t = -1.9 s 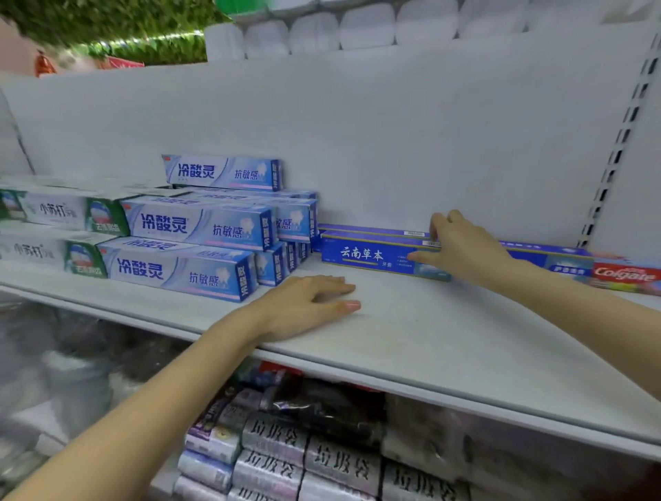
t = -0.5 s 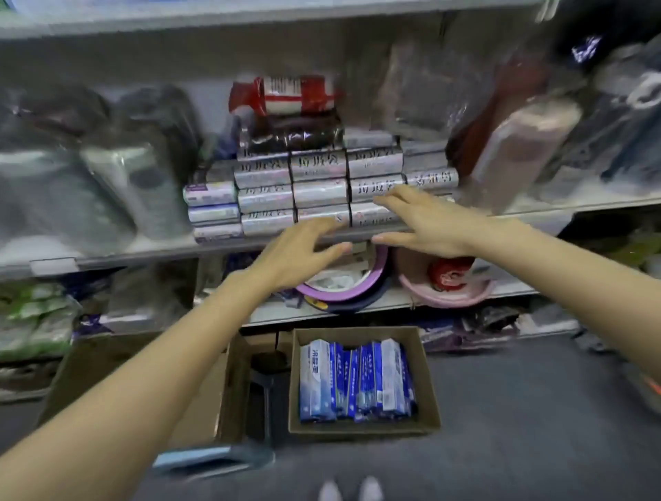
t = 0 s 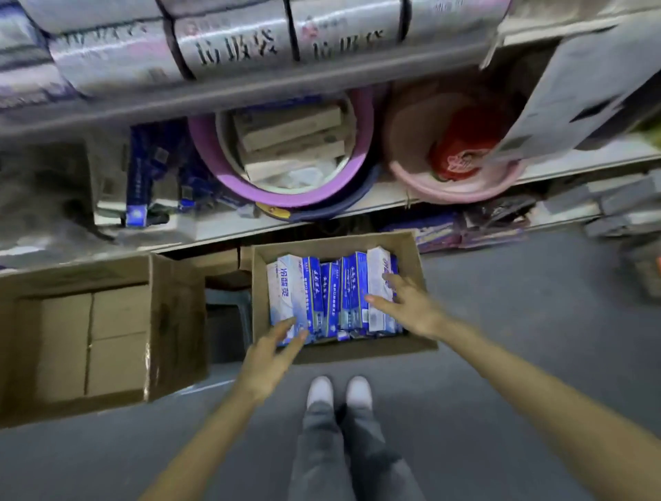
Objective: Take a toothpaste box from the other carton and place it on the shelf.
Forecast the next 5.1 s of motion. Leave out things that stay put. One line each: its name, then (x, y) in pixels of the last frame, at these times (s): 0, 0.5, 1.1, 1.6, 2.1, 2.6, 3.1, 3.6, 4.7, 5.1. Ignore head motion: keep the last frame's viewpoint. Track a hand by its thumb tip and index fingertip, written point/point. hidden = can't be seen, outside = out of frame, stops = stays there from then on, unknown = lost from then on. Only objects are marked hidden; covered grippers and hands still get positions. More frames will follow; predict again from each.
light blue Lengsuanling toothpaste box: (380, 289) (378, 290) (372, 292) (368, 292) (353, 288) (324, 293) (329, 301) (358, 314) hidden hidden
dark blue Yunnan Herbal toothpaste box: (362, 289) (362, 289) (362, 289) (362, 289) (362, 289) (364, 289) (363, 295) (428, 298) hidden hidden
left hand: (305, 331)/(300, 318) (346, 309)/(343, 306) (349, 299)/(351, 306) (350, 294)/(355, 295) (341, 287)/(347, 292) (329, 300)/(329, 296) (334, 305)/(341, 309) (381, 349)/(375, 329) unknown
right hand: (365, 298)/(382, 276) (368, 308)/(385, 313) (365, 311)/(381, 317) (361, 312)/(370, 315) (337, 321)/(358, 310) (360, 315)/(376, 307) (362, 317)/(368, 313) (430, 336)/(425, 328) unknown

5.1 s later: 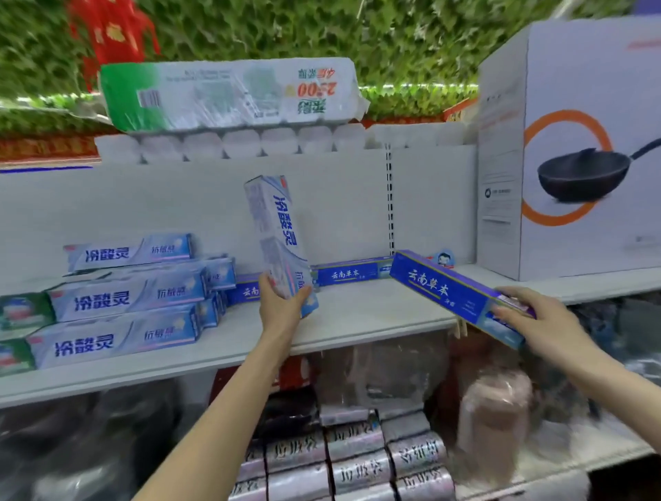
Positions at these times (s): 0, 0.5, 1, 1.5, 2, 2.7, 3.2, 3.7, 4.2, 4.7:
light blue Lengsuanling toothpaste box: (281, 245) (288, 251) (282, 253) (287, 251) (231, 216) (165, 238) (161, 251) (155, 252) (155, 252) hidden
dark blue Yunnan Herbal toothpaste box: (460, 297) (380, 281) (355, 277) (361, 276) (361, 276) (361, 276) (361, 276) (361, 276) (361, 276) hidden
left hand: (316, 287)/(283, 276) (312, 290)/(289, 272) (308, 292)/(288, 274) (307, 275)/(294, 270) (241, 241)/(244, 241) (136, 290)/(131, 280) (131, 289)/(126, 280) (162, 279)/(151, 255) (287, 433)/(276, 366) outside
right hand: (491, 310)/(489, 296) (405, 275)/(399, 267) (385, 274)/(381, 261) (341, 260)/(338, 265) (248, 254)/(246, 256) (203, 239)/(212, 218) (195, 247)/(208, 230) (212, 260)/(220, 230) (336, 441)/(334, 358) outside

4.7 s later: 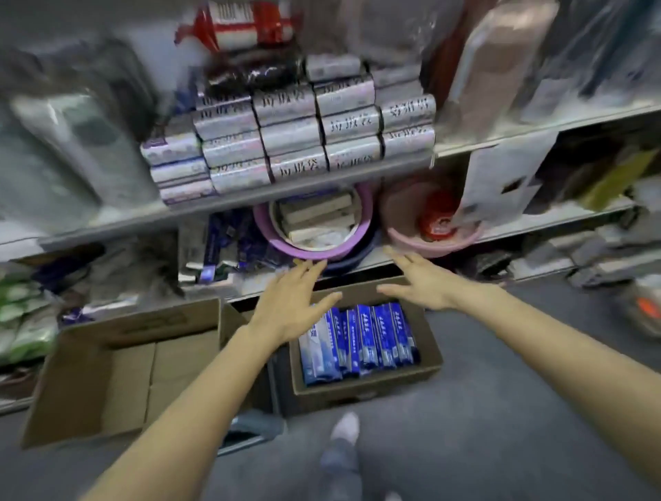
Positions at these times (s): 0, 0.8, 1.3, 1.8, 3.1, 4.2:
dark blue Yunnan Herbal toothpaste box: (401, 333) (400, 330) (399, 333) (400, 331) (364, 325) (400, 268)
dark blue Yunnan Herbal toothpaste box: (385, 335) (385, 335) (385, 335) (385, 337) (358, 343) (397, 297)
left hand: (343, 291)/(324, 257) (375, 312)/(372, 301) (389, 306)/(386, 299) (397, 306)/(390, 303) (343, 304)/(334, 312) (362, 256)/(360, 261)
right hand: (374, 287)/(389, 245) (396, 345)/(398, 356) (399, 347)/(405, 360) (395, 348)/(406, 367) (381, 339)/(389, 345) (427, 278)/(431, 272)

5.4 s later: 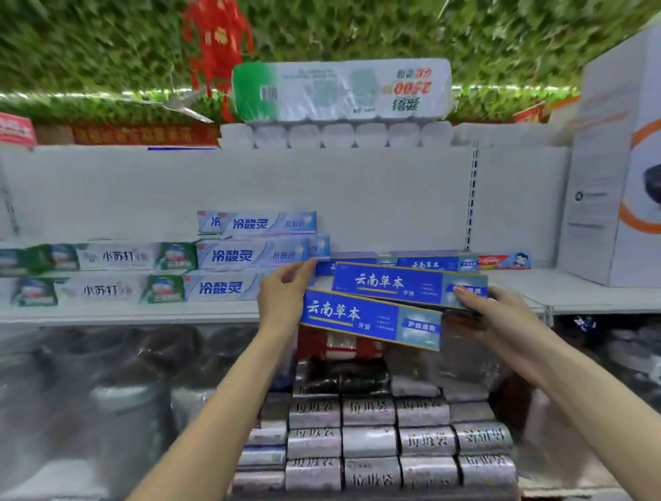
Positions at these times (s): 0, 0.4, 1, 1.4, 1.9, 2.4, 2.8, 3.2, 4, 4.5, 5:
dark blue Yunnan Herbal toothpaste box: (410, 286) (418, 274) (373, 270) (362, 269) (356, 268) (356, 268) (356, 268) (356, 268) (356, 268) (356, 268) hidden
dark blue Yunnan Herbal toothpaste box: (370, 319) (348, 293) (316, 305) (315, 305) (356, 281) (467, 283) (470, 273) (438, 271) (447, 267) (447, 267) hidden
left hand: (320, 257)/(314, 264) (296, 249)/(296, 256) (271, 257)/(278, 264) (273, 259)/(278, 267) (310, 238)/(313, 250) (437, 253)/(437, 264) (420, 255)/(402, 247) (411, 263)/(398, 249) (465, 279)/(451, 256) (504, 392)/(486, 349) outside
right hand: (450, 292)/(446, 287) (447, 273)/(453, 269) (396, 269)/(409, 264) (386, 265)/(402, 257) (412, 242)/(396, 260) (504, 281)/(500, 268) (496, 274)/(500, 263) (468, 269)/(476, 260) (504, 290)/(515, 264) (526, 417)/(524, 367) outside

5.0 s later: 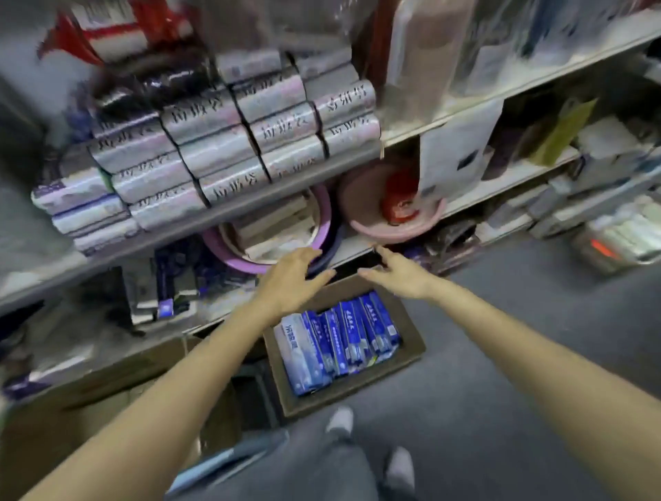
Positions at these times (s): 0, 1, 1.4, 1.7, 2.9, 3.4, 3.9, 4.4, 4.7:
dark blue Yunnan Herbal toothpaste box: (372, 323) (373, 323) (372, 323) (368, 322) (351, 334) (350, 333) (366, 331) (468, 281) hidden
dark blue Yunnan Herbal toothpaste box: (351, 333) (351, 333) (351, 331) (350, 330) (323, 336) (319, 342) (334, 346) (406, 286) (453, 82)
left hand: (333, 271)/(318, 252) (346, 327)/(336, 327) (350, 328)/(340, 329) (347, 324)/(342, 329) (326, 332)/(327, 333) (322, 341)/(324, 338) (344, 351)/(349, 342) (438, 322)/(429, 269) (593, 173)/(524, 104)
right hand: (356, 271)/(376, 249) (375, 339)/(382, 352) (376, 336)/(387, 349) (378, 341)/(382, 348) (356, 349)/(355, 356) (352, 352)/(352, 357) (377, 362)/(377, 360) (482, 341)/(482, 319) (650, 167)/(624, 137)

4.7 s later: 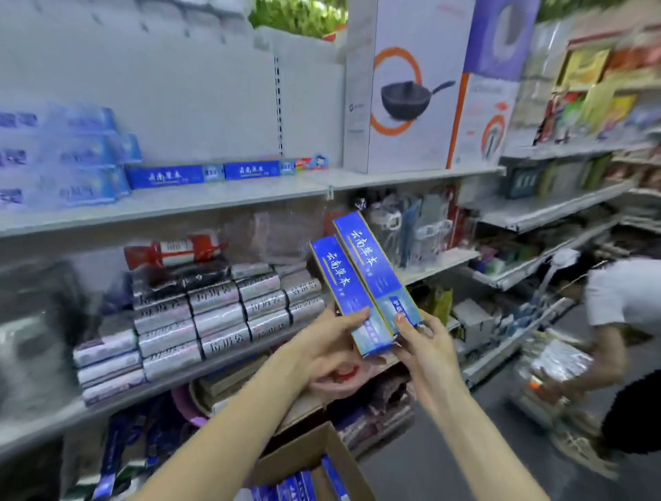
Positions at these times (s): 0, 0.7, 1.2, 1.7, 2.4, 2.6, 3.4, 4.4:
dark blue Yunnan Herbal toothpaste box: (376, 274) (236, 157) (209, 164) (187, 172) stops
dark blue Yunnan Herbal toothpaste box: (350, 294) (142, 150) (83, 116) (93, 131) (185, 121) (241, 117) (267, 167) (271, 156)
left hand: (380, 317)/(375, 299) (177, 174)/(168, 168) (128, 138)/(107, 137) (130, 153)/(108, 152) (205, 135)/(195, 138) (248, 130)/(246, 136) (237, 170)/(218, 152) (247, 191)/(230, 171)
right hand: (396, 316)/(402, 309) (271, 192)/(275, 188) (240, 170)/(240, 156) (215, 174)/(214, 161) (240, 144)/(231, 148) (262, 143)/(254, 146) (287, 166)/(295, 157) (269, 204)/(265, 174)

